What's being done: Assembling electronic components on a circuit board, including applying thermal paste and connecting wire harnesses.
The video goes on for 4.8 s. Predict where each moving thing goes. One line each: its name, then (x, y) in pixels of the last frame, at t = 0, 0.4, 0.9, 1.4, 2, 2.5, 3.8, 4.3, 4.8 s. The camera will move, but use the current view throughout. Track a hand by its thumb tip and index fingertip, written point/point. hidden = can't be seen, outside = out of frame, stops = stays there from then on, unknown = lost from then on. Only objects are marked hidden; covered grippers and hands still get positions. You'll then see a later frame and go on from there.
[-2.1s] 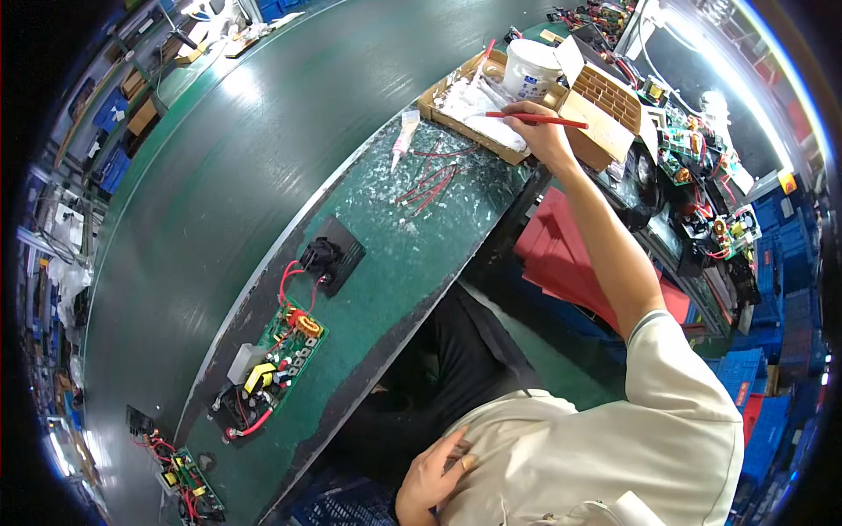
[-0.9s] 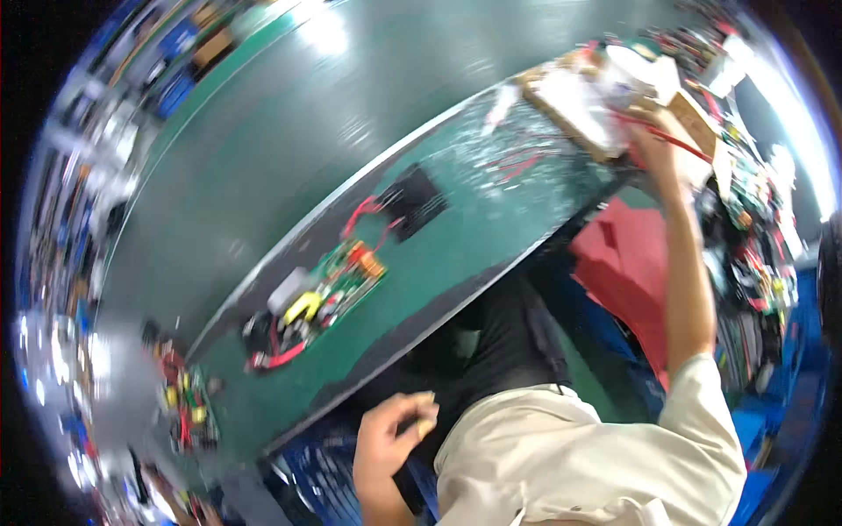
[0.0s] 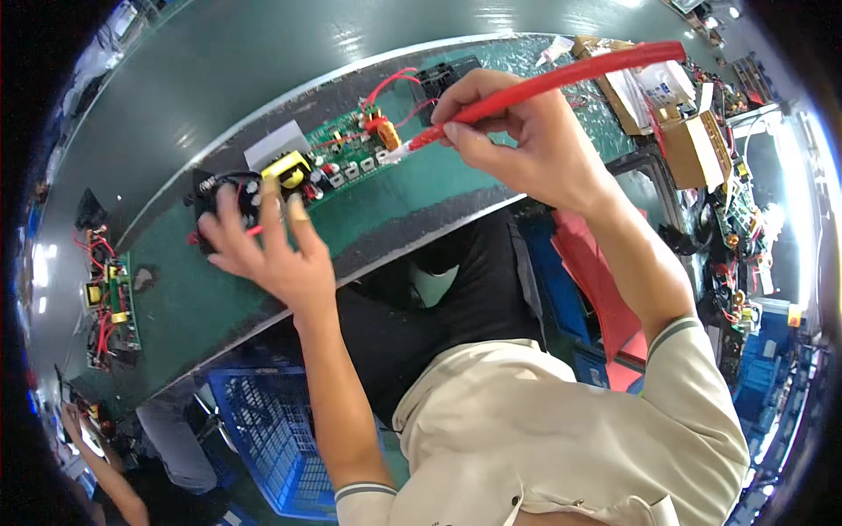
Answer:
red applicator stick: (539, 83) (498, 87) (464, 89) (531, 47) (525, 96) (522, 115) hidden (635, 123) (635, 123)
green circuit board assembly with fan: (305, 164) (307, 173) (297, 177) (300, 176) (291, 172) (283, 169) (230, 44) hidden hidden
left hand: (293, 201)/(272, 178) (322, 205)/(316, 169) (320, 212)/(317, 171) (317, 206)/(307, 170) unknown
right hand: (460, 133)/(449, 119) (424, 144)/(413, 130) (397, 150)/(382, 137) (450, 74)/(439, 56) (442, 126)/(441, 110) (465, 107)/(459, 91) (476, 226)/(464, 191) (628, 291)/(633, 273) (762, 208)/(761, 219)

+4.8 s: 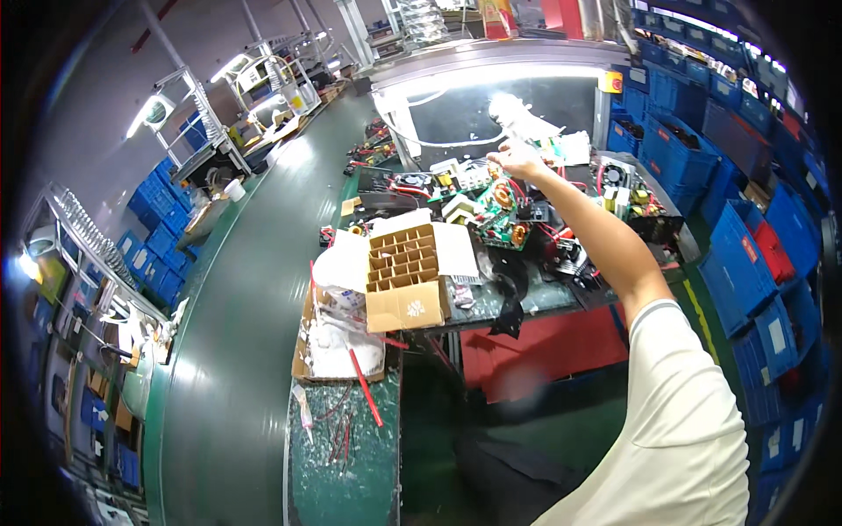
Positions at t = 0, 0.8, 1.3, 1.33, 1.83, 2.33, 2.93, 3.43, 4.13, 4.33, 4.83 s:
green circuit board assembly with fan: (463, 175) (453, 173) (441, 132) (435, 131) (369, 479) outside outside outside outside outside outside
left hand: outside (509, 516)/(496, 508) (523, 507)/(510, 494) (517, 505)/(504, 491) outside outside outside outside outside outside outside
right hand: (487, 157)/(502, 152) (470, 144)/(472, 145) (494, 119)/(489, 117) (498, 120)/(491, 117) (438, 474)/(425, 439) outside outside outside outside outside outside

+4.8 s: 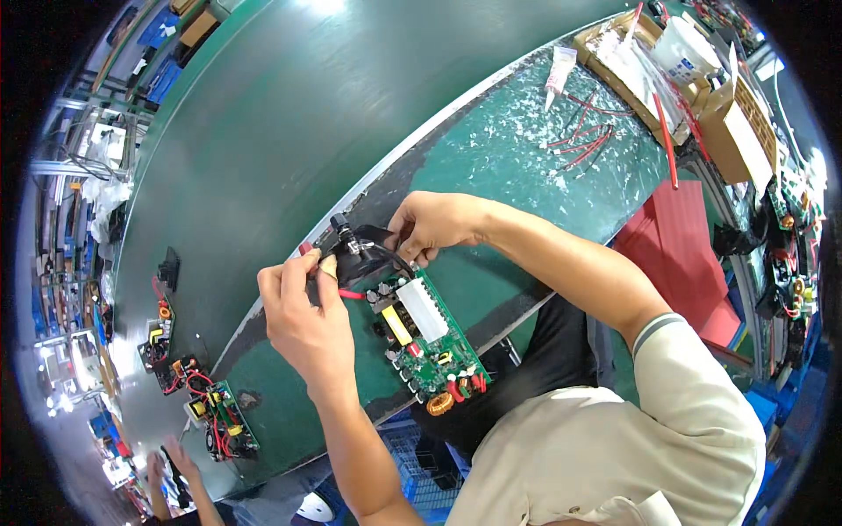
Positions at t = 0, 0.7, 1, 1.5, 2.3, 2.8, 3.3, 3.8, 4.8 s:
left hand: (327, 263)/(315, 257) (330, 262)/(318, 255) (340, 268)/(321, 250) (435, 303)/(406, 251) (392, 244)/(381, 262) (400, 266)/(393, 281) (394, 258)/(387, 275) (392, 256)/(388, 271) (365, 274)/(361, 263)
right hand: (403, 259)/(393, 255) (413, 256)/(401, 245) (415, 258)/(397, 240) (412, 258)/(397, 226) (407, 252)/(399, 233) (415, 267)/(405, 242) (410, 261)/(407, 257) (404, 266)/(400, 253) (586, 151)/(584, 139)

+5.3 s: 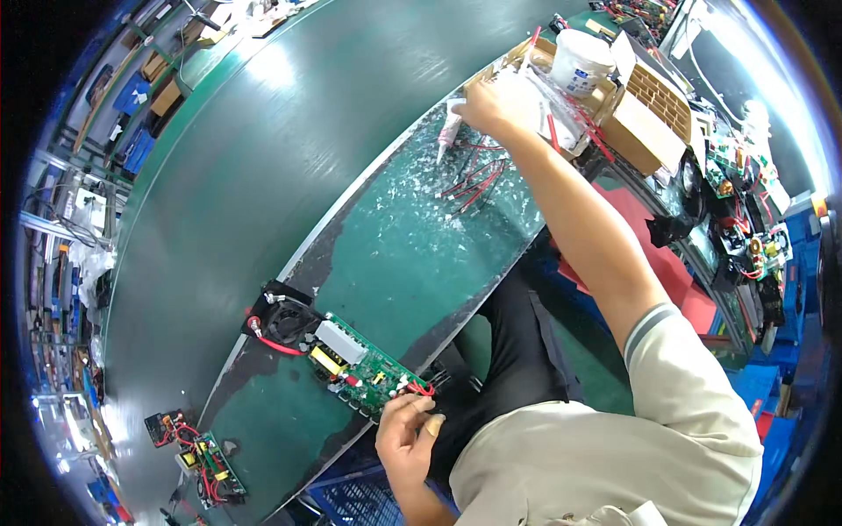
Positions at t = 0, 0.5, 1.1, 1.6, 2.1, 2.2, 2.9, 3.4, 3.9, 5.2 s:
green circuit board assembly with fan: (342, 355) (342, 355) (344, 358) (338, 355) (339, 356) (338, 356) (339, 359) (339, 358) (341, 351) (305, 369)
black vented socket panel: (445, 381) (445, 381) (445, 381) (445, 381) (445, 381) (445, 381) (445, 381) (445, 381) (445, 381) (364, 220)
white glue tube: (450, 128) (411, 126) (377, 268) (360, 293) (360, 295) (359, 295) (359, 294) (407, 180) (425, 157) (425, 157)
left hand: (436, 417)/(427, 403) (503, 495)/(521, 469) (359, 352)/(328, 328) (358, 357)/(299, 335) (363, 357)/(299, 336) (363, 356)/(298, 336) (366, 356)/(298, 339) (346, 358)/(298, 344) (294, 411)/(283, 399) (251, 413)/(251, 410)
right hand: (453, 112)/(474, 107) (427, 110)/(425, 112) (394, 247)/(375, 252) (375, 284)/(362, 289) (376, 286)/(363, 291) (376, 287)/(363, 291) (378, 289)/(364, 291) (428, 161)/(422, 158) (450, 220)/(449, 188) (367, 223)/(366, 206)

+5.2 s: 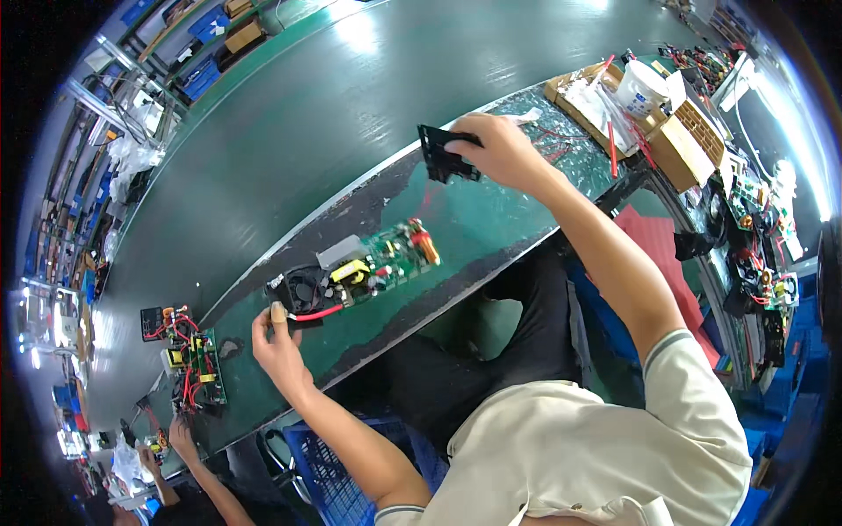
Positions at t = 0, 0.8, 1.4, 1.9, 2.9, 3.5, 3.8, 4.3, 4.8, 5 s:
black vented socket panel: (447, 154) (430, 147) stops
thin red and black wire harness: hidden hidden hidden (535, 142) (535, 142) (539, 137) (533, 136) (506, 147) (453, 209) (438, 191)
left hand: (273, 307)/(272, 309) (95, 270)/(103, 254) (182, 275)/(192, 259) (145, 303)/(153, 275) (499, 384)/(495, 369) (530, 393)/(536, 365) (530, 388)/(546, 362) (478, 317)/(466, 290) (421, 243)/(413, 228) (413, 245)/(403, 228)
right hand: (458, 148)/(459, 138) (380, 426)/(365, 469) (376, 409)/(352, 410) (389, 396)/(352, 407) (557, 140)/(556, 138) (562, 144)/(562, 146) (544, 134)/(543, 130) (519, 161)/(518, 152) (478, 227)/(469, 212) (463, 222)/(464, 209)

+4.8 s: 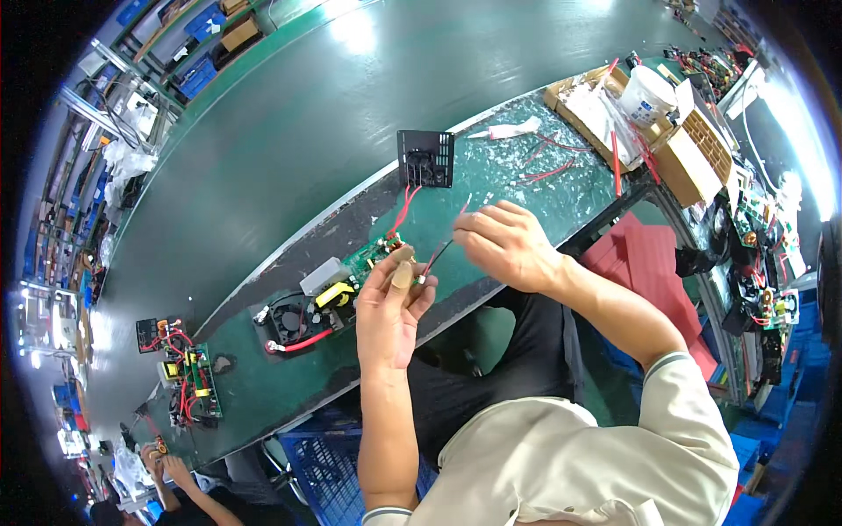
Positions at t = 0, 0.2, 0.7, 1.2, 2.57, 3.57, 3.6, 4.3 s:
thin red and black wire harness: (445, 241) (429, 217) (401, 234) (352, 250) (347, 257) (374, 244) (375, 244) (372, 253)
left hand: (412, 270)/(405, 251) (403, 271)/(394, 250) (362, 293)/(342, 273) (382, 334)/(366, 293) (365, 304)/(344, 275) (372, 260)/(374, 246) (373, 261)/(375, 248) (368, 266)/(374, 257)
right hand: (473, 253)/(464, 237) (457, 247)/(458, 234) (407, 252)/(402, 255) (362, 270)/(361, 263) (355, 263)/(356, 255) (404, 176)/(408, 152) (411, 148)/(418, 122) (427, 169)/(428, 166)

